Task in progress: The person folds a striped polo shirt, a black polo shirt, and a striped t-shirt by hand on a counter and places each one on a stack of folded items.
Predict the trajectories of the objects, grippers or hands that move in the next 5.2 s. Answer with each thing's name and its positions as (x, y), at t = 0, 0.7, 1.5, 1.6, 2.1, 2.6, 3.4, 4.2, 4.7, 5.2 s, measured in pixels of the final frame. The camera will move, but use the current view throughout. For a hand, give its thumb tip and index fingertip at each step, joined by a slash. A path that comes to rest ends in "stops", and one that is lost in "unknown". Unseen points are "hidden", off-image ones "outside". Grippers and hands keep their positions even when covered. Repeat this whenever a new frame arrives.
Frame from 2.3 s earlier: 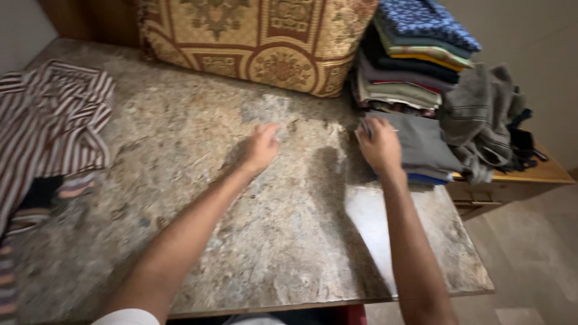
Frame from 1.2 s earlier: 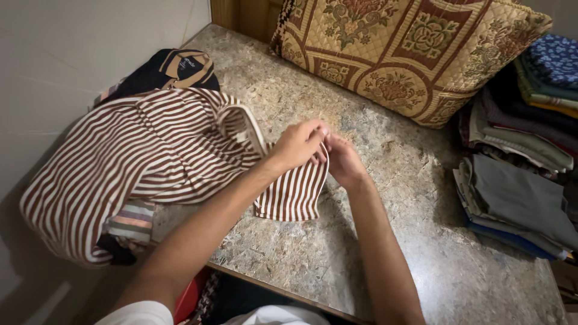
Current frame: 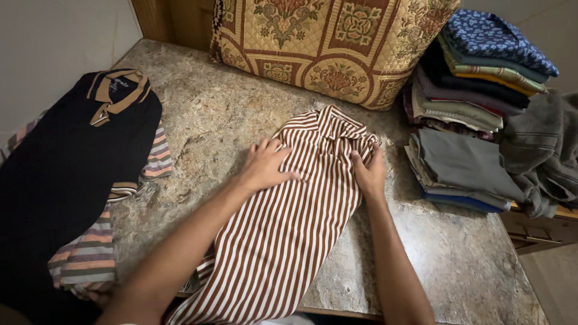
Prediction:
brown and white striped polo shirt: (284, 221) (268, 174) (268, 191) (270, 190) (292, 170) (301, 162) (294, 155) (292, 152) (300, 176) (300, 194)
left hand: (299, 178)/(290, 149) (207, 69)/(215, 67) (242, 148)/(227, 157) (242, 153)/(230, 157) (233, 124)/(236, 126) (276, 164)/(265, 163) (238, 114)/(246, 127) (249, 132)/(252, 142) (226, 187)/(216, 193) (266, 156)/(260, 140)
right hand: (354, 153)/(373, 142) (428, 127)/(419, 125) (334, 170)/(339, 171) (331, 169)/(342, 174) (377, 151)/(365, 154) (355, 160)/(352, 163) (364, 166)/(367, 154) (348, 164)/(349, 167) (388, 215)/(384, 224) (353, 183)/(366, 174)

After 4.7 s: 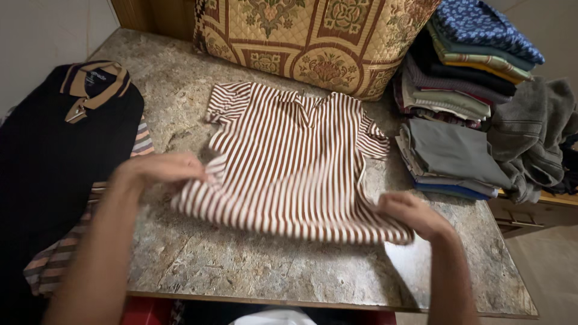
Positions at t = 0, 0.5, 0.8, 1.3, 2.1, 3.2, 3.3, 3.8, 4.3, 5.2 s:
brown and white striped polo shirt: (291, 170) (291, 188) (289, 187) (291, 195) (291, 188) (292, 184) (293, 183) (292, 178) (291, 165) (293, 167)
left hand: (214, 183)/(204, 189) (255, 150)/(248, 133) (251, 119)/(232, 125) (284, 121)/(277, 118) (272, 102)/(272, 88) (276, 105)/(266, 92) (276, 103)/(265, 88) (279, 90)/(268, 78) (273, 88)/(267, 80) (182, 213)/(200, 208)
right hand: (379, 206)/(376, 215) (344, 174)/(357, 165) (349, 145)/(362, 156) (315, 118)/(326, 119) (327, 121)/(333, 119) (324, 118)/(333, 106) (323, 118)/(332, 106) (321, 108)/(337, 100) (329, 100)/(339, 98) (397, 247)/(370, 231)

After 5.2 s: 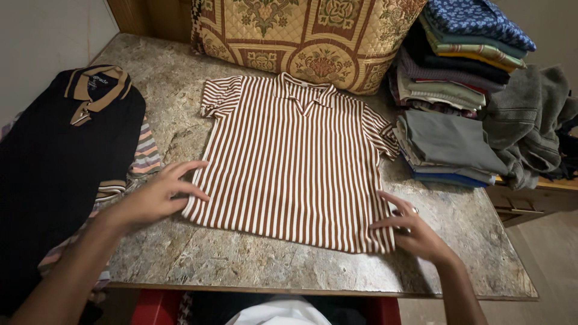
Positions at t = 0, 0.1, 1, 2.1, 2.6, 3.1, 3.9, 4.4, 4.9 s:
brown and white striped polo shirt: (294, 162) (292, 164) (297, 149) (296, 139) (295, 138) (295, 139) (296, 142) (294, 147) (289, 156)
left hand: (185, 211)/(203, 205) (192, 191)/(206, 187) (207, 187)/(217, 183) (223, 97)/(227, 98) (221, 91)/(217, 92) (227, 103)/(213, 99) (203, 159)/(202, 155) (235, 155)/(229, 140) (241, 156)/(232, 136)
right hand: (400, 238)/(373, 223) (391, 218)/(377, 210) (377, 213)/(369, 198) (379, 119)/(382, 123) (378, 109)/(384, 113) (371, 126)/(386, 121) (382, 190)/(381, 194) (357, 170)/(370, 160) (333, 176)/(351, 153)

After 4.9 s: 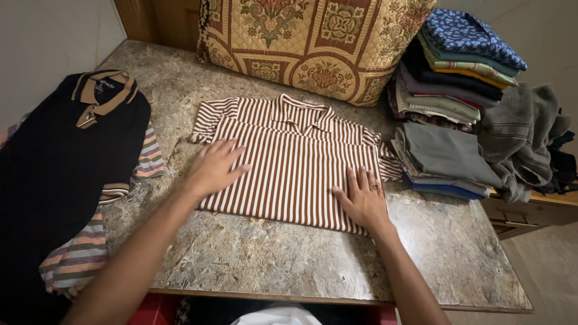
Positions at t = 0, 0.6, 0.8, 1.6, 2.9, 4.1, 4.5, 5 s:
brown and white striped polo shirt: (294, 167) (295, 170) (295, 170) (294, 171) (256, 163) (256, 160) (251, 165) (251, 166)
left hand: (247, 166)/(239, 146) (211, 128)/(199, 122) (199, 115)/(193, 116) (193, 103)/(202, 108) (233, 140)/(237, 120) (309, 119)/(310, 115) (304, 137)/(307, 133) (308, 129)/(303, 120)
right hand: (336, 188)/(354, 167) (233, 146)/(244, 126) (230, 152)/(239, 132) (246, 133)/(247, 127) (354, 158)/(368, 146) (337, 139)/(324, 126) (322, 148)/(318, 139) (310, 158)/(315, 141)

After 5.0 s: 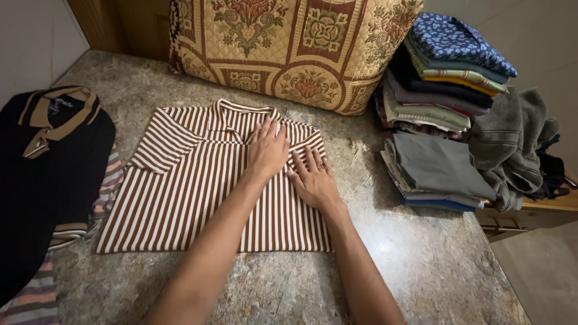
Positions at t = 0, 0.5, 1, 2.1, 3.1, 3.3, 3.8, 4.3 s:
brown and white striped polo shirt: (226, 181) (236, 179) (246, 178) (242, 178) stops
left hand: (287, 138)/(282, 127) (305, 136)/(296, 120) (351, 148)/(339, 141) (284, 138)/(287, 123) (313, 141)/(308, 130) (312, 140)/(306, 126) (314, 145)/(310, 132) (314, 141)/(310, 130)
right hand: (290, 170)/(296, 151) (301, 171)/(305, 153) (339, 219)/(360, 222) (269, 223)/(277, 204) (256, 219)/(275, 182) (256, 227)/(276, 188) (306, 193)/(318, 188) (303, 202)/(314, 198)

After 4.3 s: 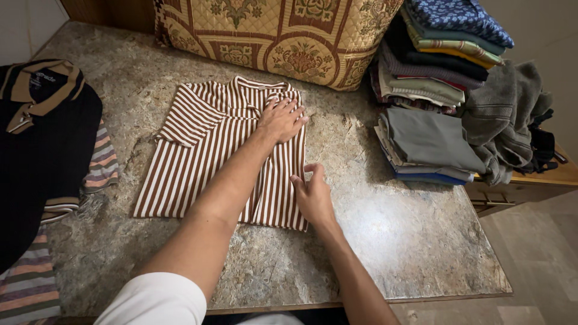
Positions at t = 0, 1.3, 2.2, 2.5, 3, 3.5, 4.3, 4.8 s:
brown and white striped polo shirt: (230, 155) (232, 157) (257, 155) (259, 157) (257, 154) (258, 155) (265, 134) (265, 134)
left hand: (306, 118)/(302, 107) (167, 148)/(144, 135) (243, 184)/(253, 163) (248, 198)/(261, 170) (249, 144)/(241, 120) (204, 155)/(226, 144) (227, 119)/(229, 137) (222, 122)/(215, 124)
right hand: (295, 177)/(305, 173) (197, 116)/(208, 118) (255, 97)/(258, 96) (258, 107)/(256, 102) (249, 139)/(250, 119) (303, 152)/(283, 146) (307, 140)/(305, 144) (308, 130)/(316, 129)

